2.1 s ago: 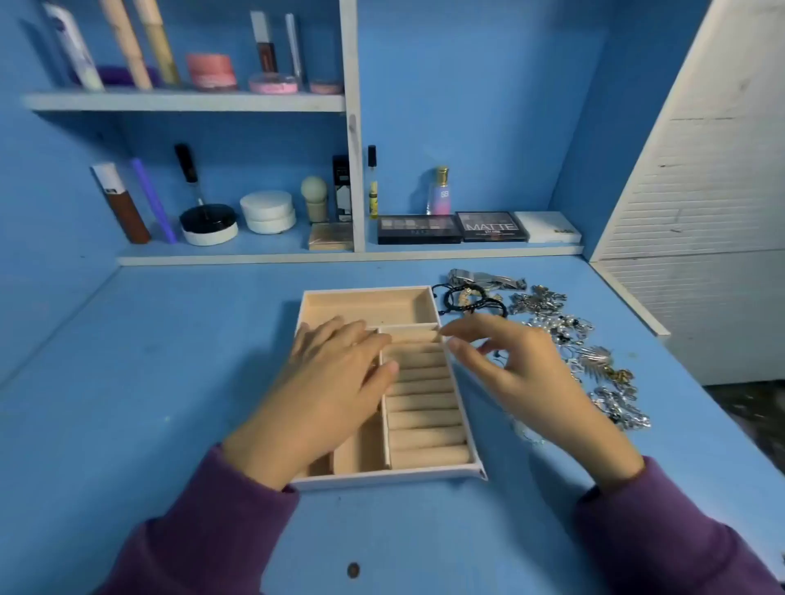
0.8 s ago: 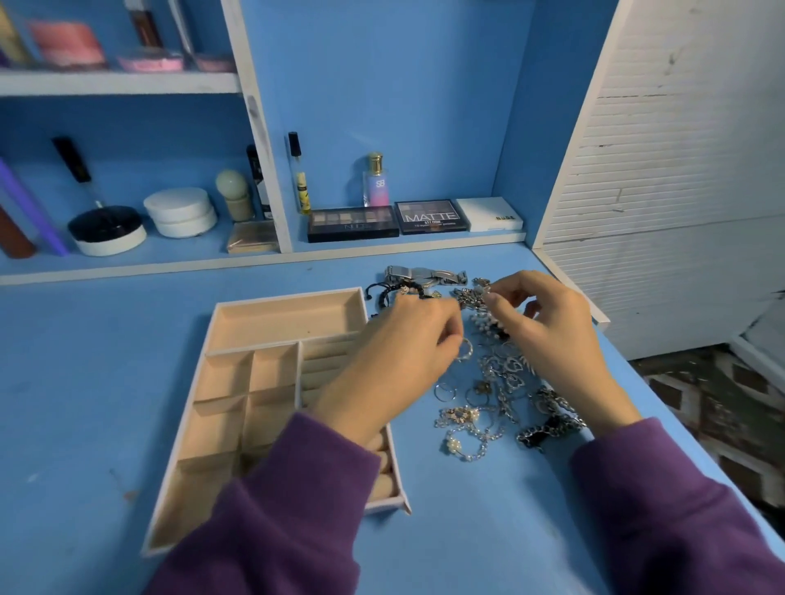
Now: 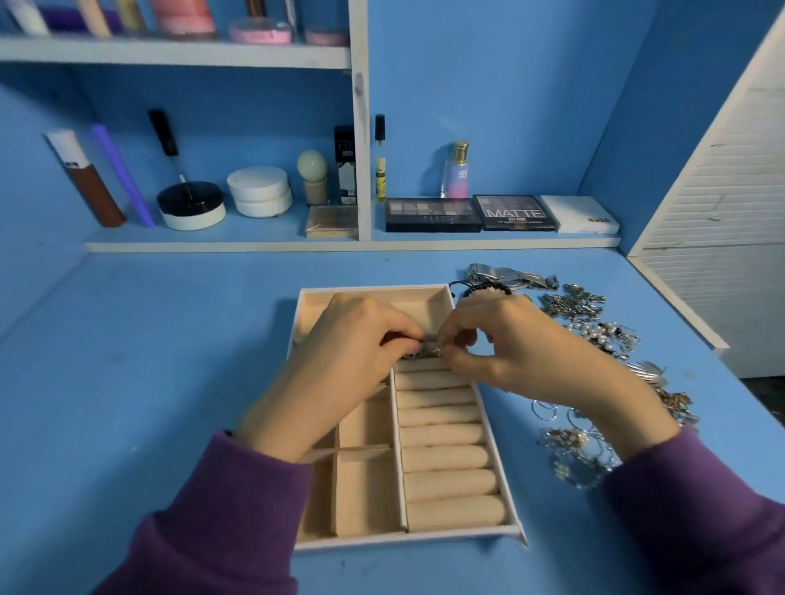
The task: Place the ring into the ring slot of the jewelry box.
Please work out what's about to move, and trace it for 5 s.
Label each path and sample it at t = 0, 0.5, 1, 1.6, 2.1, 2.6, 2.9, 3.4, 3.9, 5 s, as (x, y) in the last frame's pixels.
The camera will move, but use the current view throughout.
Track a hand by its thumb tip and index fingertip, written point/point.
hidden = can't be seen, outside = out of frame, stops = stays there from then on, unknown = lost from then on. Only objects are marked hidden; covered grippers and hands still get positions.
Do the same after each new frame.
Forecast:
thin silver ring: hidden hidden hidden hidden hidden (494, 350) (475, 352) (416, 370) (414, 382) (420, 388)
left hand: (421, 340)/(434, 330) (418, 345)/(430, 344) (422, 346)/(434, 343) (515, 346)/(524, 334) (531, 381)/(522, 359) (507, 343)/(502, 342) (484, 345)/(477, 343) (429, 361)/(423, 368) (414, 377)/(410, 386) (420, 379)/(424, 388)
right hand: (446, 352)/(445, 358) (447, 352)/(429, 352) (441, 349)/(424, 349) (568, 314)/(550, 310) (525, 381)/(531, 365) (514, 389)/(516, 374) (515, 391)/(523, 378) (483, 363)/(484, 353) (435, 388)/(432, 387) (442, 384)/(429, 385)

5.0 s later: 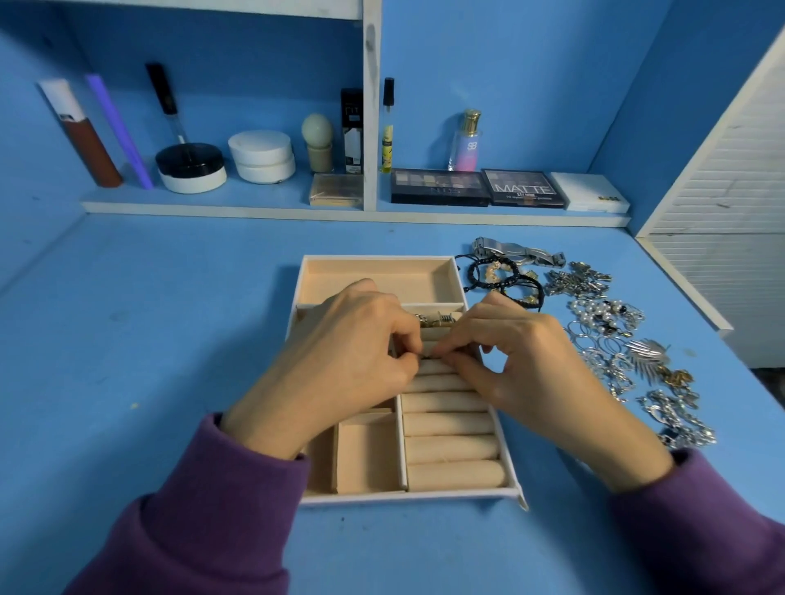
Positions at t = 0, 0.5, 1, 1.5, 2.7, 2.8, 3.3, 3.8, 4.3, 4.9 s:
thin silver ring: hidden hidden hidden (547, 385) (540, 361) (536, 342) (532, 333) (450, 334) (424, 352) (428, 356)
left hand: (424, 347)/(427, 356) (457, 321)/(468, 318) (571, 379)/(561, 352) (558, 364)/(549, 372) (549, 363)/(551, 350) (548, 352)/(550, 340) (545, 338)/(546, 330) (461, 343)/(465, 337) (431, 356)/(433, 355) (429, 356)/(434, 358)
right hand: (445, 353)/(433, 353) (542, 301)/(526, 291) (574, 316)/(555, 311) (560, 367)/(561, 362) (541, 370)/(549, 361) (542, 369)/(546, 350) (541, 370)/(547, 353) (522, 356)/(520, 355) (479, 363)/(472, 363) (469, 346)/(465, 345)

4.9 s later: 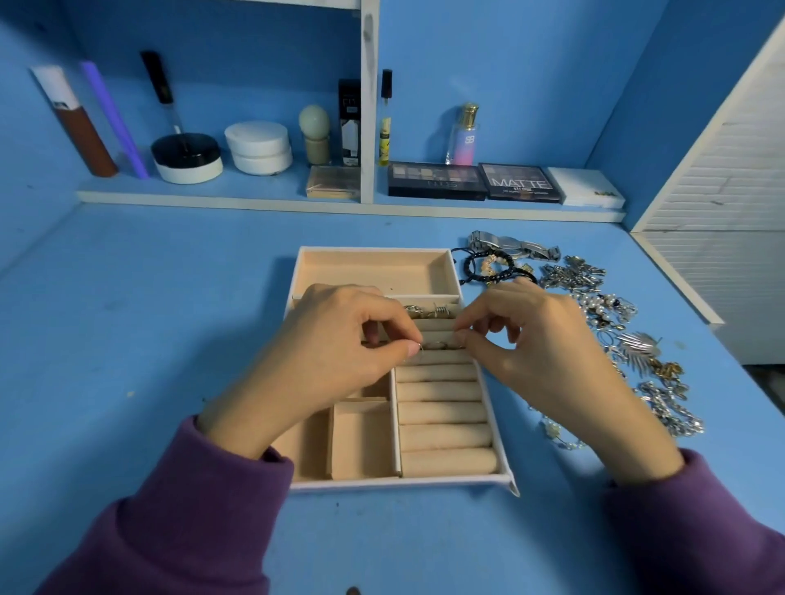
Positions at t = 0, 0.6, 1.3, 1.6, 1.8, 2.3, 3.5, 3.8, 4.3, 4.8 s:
thin silver ring: hidden hidden hidden hidden hidden hidden hidden (539, 353) (532, 350) (464, 357)
left hand: (424, 346)/(429, 347) (425, 353)/(425, 357) (437, 329)/(440, 322) (443, 336)/(439, 335) (443, 336)/(439, 333) (472, 310)/(472, 313) (553, 363)/(539, 344) (552, 362)/(547, 346) (547, 340)/(548, 337) (480, 344)/(483, 341)
right hand: (463, 337)/(460, 336) (470, 344)/(469, 353) (470, 347)/(468, 354) (473, 347)/(469, 356) (472, 347)/(468, 356) (524, 312)/(518, 315) (575, 307)/(567, 297) (549, 323)/(556, 306) (558, 315)/(564, 313) (542, 332)/(552, 332)

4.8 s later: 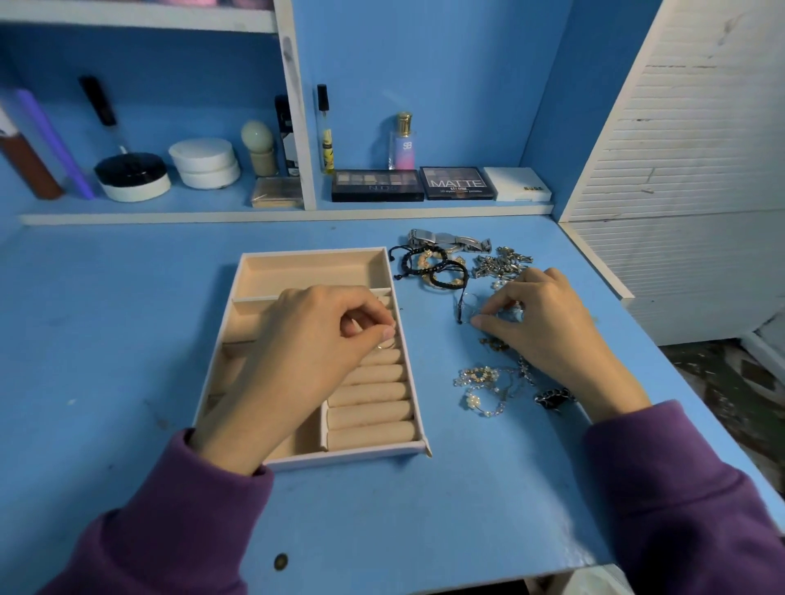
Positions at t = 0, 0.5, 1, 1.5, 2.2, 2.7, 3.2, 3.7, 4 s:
thin silver ring: (385, 341) (359, 335) (369, 346) (366, 344) (368, 336) hidden hidden hidden hidden
left hand: (399, 328)/(401, 325) (369, 330)/(374, 324) (372, 340)/(380, 338) (363, 337)/(375, 338) (365, 330)/(381, 324) (460, 305)/(467, 298) (437, 282)/(451, 293) (455, 301)/(452, 303) (451, 294)/(454, 294)
right hand: (469, 316)/(479, 315) (393, 329)/(398, 332) (381, 345)/(372, 345) (391, 344)/(381, 345) (395, 339)/(386, 337) (508, 285)/(485, 284) (501, 298)/(473, 296) (469, 300)/(476, 293) (466, 301)/(476, 302)

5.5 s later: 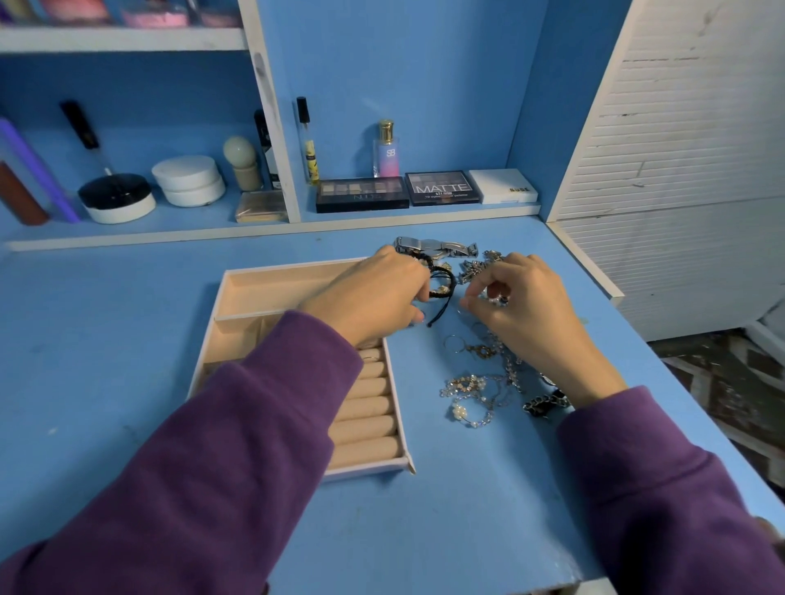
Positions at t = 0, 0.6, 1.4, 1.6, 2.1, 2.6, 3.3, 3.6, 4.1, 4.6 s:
thin silver ring: (423, 315) (418, 316) (290, 376) (294, 376) (302, 378) (307, 378) stops
left hand: (426, 311)/(426, 294) (427, 314)/(426, 305) (311, 373)/(312, 385) (318, 375)/(329, 376) (326, 372)/(337, 375) (332, 373)/(346, 374) (362, 339)/(382, 328) (467, 341)/(475, 319) (471, 344)/(463, 331) (470, 346)/(464, 330)
right hand: (460, 296)/(465, 299) (459, 295)/(465, 296) (348, 374)/(350, 373) (350, 377)/(347, 378) (356, 376)/(348, 378) (352, 376)/(347, 381) (427, 307)/(409, 311) (499, 296)/(476, 297) (472, 331)/(477, 313) (469, 331)/(477, 322)

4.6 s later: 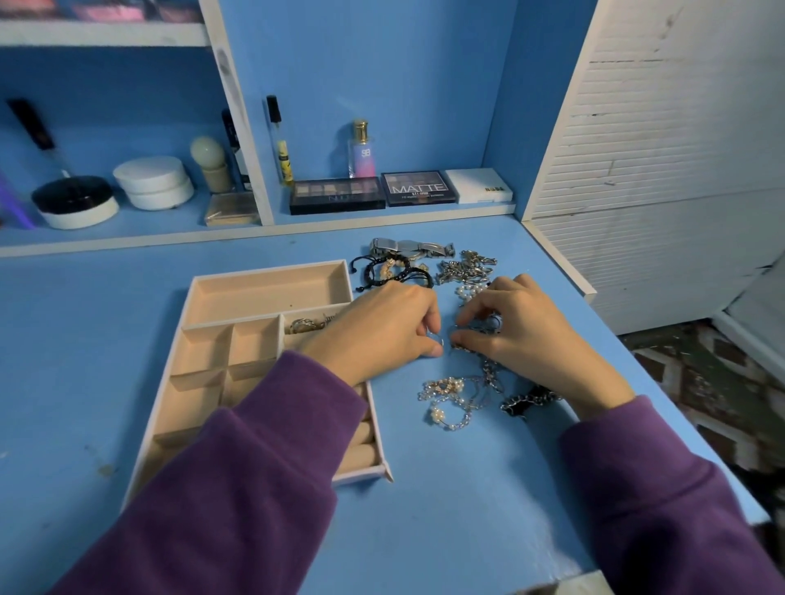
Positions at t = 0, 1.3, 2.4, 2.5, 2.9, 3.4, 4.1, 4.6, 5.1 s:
thin silver ring: (438, 341) (299, 389) (304, 405) (304, 404) (308, 404) hidden hidden hidden hidden
left hand: (448, 347)/(441, 332) (310, 390)/(303, 396) (308, 395)/(328, 393) (307, 394)/(329, 394) (310, 397)/(330, 390) (423, 310)/(434, 297) (427, 306)/(451, 315) (440, 332)/(437, 316) (438, 335)/(436, 319)
right hand: (447, 332)/(454, 323) (353, 369)/(355, 378) (357, 378)/(350, 382) (358, 378)/(351, 382) (359, 377)/(351, 382) (485, 303)/(463, 302) (503, 314)/(473, 315) (471, 333)/(469, 320) (461, 334)/(474, 324)

